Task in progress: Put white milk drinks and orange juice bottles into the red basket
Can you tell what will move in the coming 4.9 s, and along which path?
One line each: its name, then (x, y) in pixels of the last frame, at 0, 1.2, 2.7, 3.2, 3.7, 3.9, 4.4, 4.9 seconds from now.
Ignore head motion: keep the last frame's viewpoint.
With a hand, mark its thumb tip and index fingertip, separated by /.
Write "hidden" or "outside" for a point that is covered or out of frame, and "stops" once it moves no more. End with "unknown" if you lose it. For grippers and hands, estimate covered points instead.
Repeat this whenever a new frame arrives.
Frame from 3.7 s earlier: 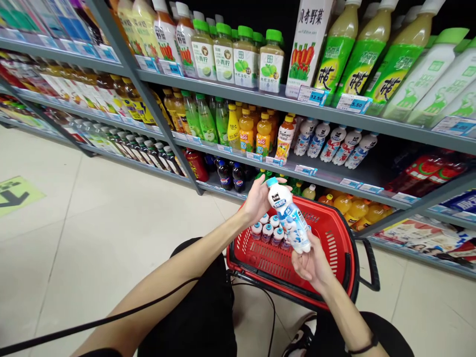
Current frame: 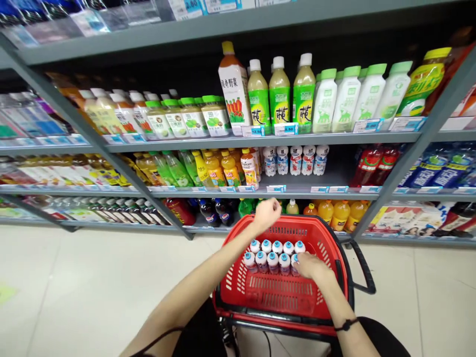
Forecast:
Tropicana juice bottle with white label and yellow cap: (249, 168) (272, 219) (256, 241) (250, 248) (242, 253) (243, 252) (248, 255) (251, 253)
left hand: (276, 207)/(277, 208) (261, 205)/(255, 191) (246, 224)/(255, 209) (240, 230)/(252, 212) (239, 256)/(254, 224) (244, 263)/(258, 228) (249, 273)/(265, 247) (251, 271)/(265, 246)

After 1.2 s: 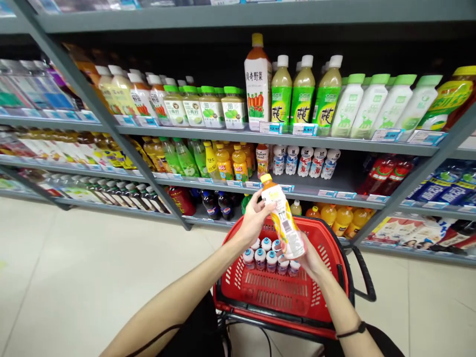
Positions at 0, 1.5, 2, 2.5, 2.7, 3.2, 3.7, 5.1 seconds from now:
Tropicana juice bottle with white label and yellow cap: (282, 217) (267, 237) (262, 244) (255, 247) (255, 247) (260, 250) stops
left hand: (276, 202)/(267, 187) (263, 219)/(271, 205) (257, 224)/(268, 208) (257, 251)/(272, 220) (261, 258)/(275, 224) (265, 269)/(282, 244) (266, 267)/(281, 243) (265, 269)/(278, 250)

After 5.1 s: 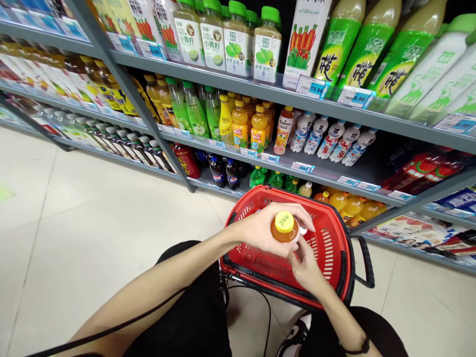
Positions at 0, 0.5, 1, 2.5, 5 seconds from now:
Tropicana juice bottle with white label and yellow cap: (285, 229) (284, 229) (282, 226) (293, 210) (318, 245)
left hand: (294, 252)/(312, 236) (293, 250)/(311, 235) (293, 232)/(301, 220) (254, 163)/(275, 167) (323, 240)/(319, 237)
right hand: (284, 249)/(286, 227) (284, 249)/(285, 228) (284, 248)/(282, 229) (308, 242)/(334, 216) (329, 247)/(326, 253)

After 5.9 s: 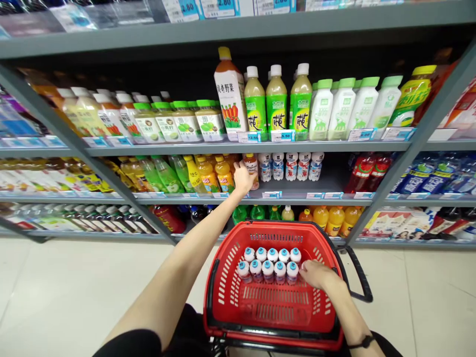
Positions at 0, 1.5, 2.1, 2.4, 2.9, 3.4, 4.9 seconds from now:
Tropicana juice bottle with white label and yellow cap: (251, 171) (253, 244) (259, 249) (262, 249) (262, 253) (251, 251) (265, 257)
left hand: (256, 171)/(245, 161) (235, 233)/(241, 211) (240, 250)/(245, 225) (259, 260)/(261, 234) (260, 268)/(263, 237) (207, 214)/(245, 215) (252, 263)/(256, 241)
right hand: (302, 269)/(303, 273) (268, 256)/(260, 263) (267, 275)/(285, 257) (262, 272)/(275, 256) (260, 280)/(270, 260) (257, 277)/(254, 273) (276, 282)/(274, 257)

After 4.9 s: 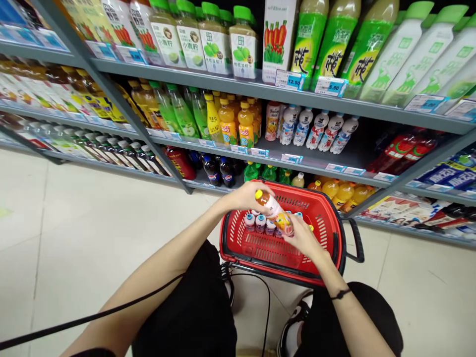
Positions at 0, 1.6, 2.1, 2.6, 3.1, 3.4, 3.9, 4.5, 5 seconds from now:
Tropicana juice bottle with white label and yellow cap: (275, 213) (245, 234) stops
Qoo orange juice bottle: (246, 125) (246, 125) (245, 123) (244, 121) (273, 197) (278, 203) (276, 206) (268, 213) (270, 216)
left hand: (271, 213)/(274, 197) (269, 186)/(268, 186) (255, 127)/(236, 112) (255, 126)/(238, 108) (280, 190)/(273, 175) (282, 209)/(281, 181) (274, 196)/(278, 177) (257, 186)/(278, 174) (263, 195)/(276, 184)
right hand: (284, 234)/(284, 214) (297, 258)/(299, 254) (291, 248)/(291, 244) (291, 243)/(292, 239) (285, 219)/(272, 216) (274, 228)/(282, 218) (274, 230)/(292, 225) (275, 236)/(274, 224) (270, 236)/(283, 220)

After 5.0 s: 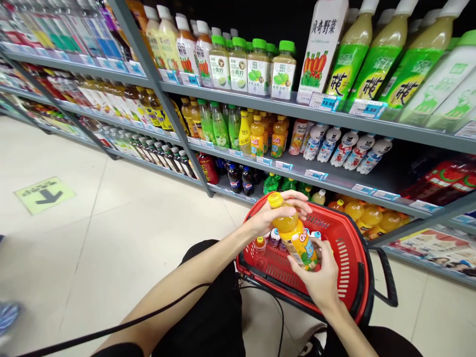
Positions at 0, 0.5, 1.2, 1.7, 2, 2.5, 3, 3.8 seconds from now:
Qoo orange juice bottle: (295, 233) (295, 234) (301, 226) (304, 221) (303, 214) (302, 216) (310, 212) (299, 237)
left hand: (295, 213)/(306, 201) (298, 217)/(306, 214) (275, 184)/(303, 187) (279, 182)/(300, 186) (273, 178)/(292, 183) (270, 176)/(289, 181) (292, 192)/(291, 188) (308, 224)/(300, 219)
right hand: (292, 255)/(308, 240) (294, 253)/(311, 239) (318, 238)/(299, 246) (331, 236)/(307, 239) (325, 240)/(335, 219) (325, 251)/(333, 232) (343, 232)/(325, 231) (335, 243)/(331, 244)

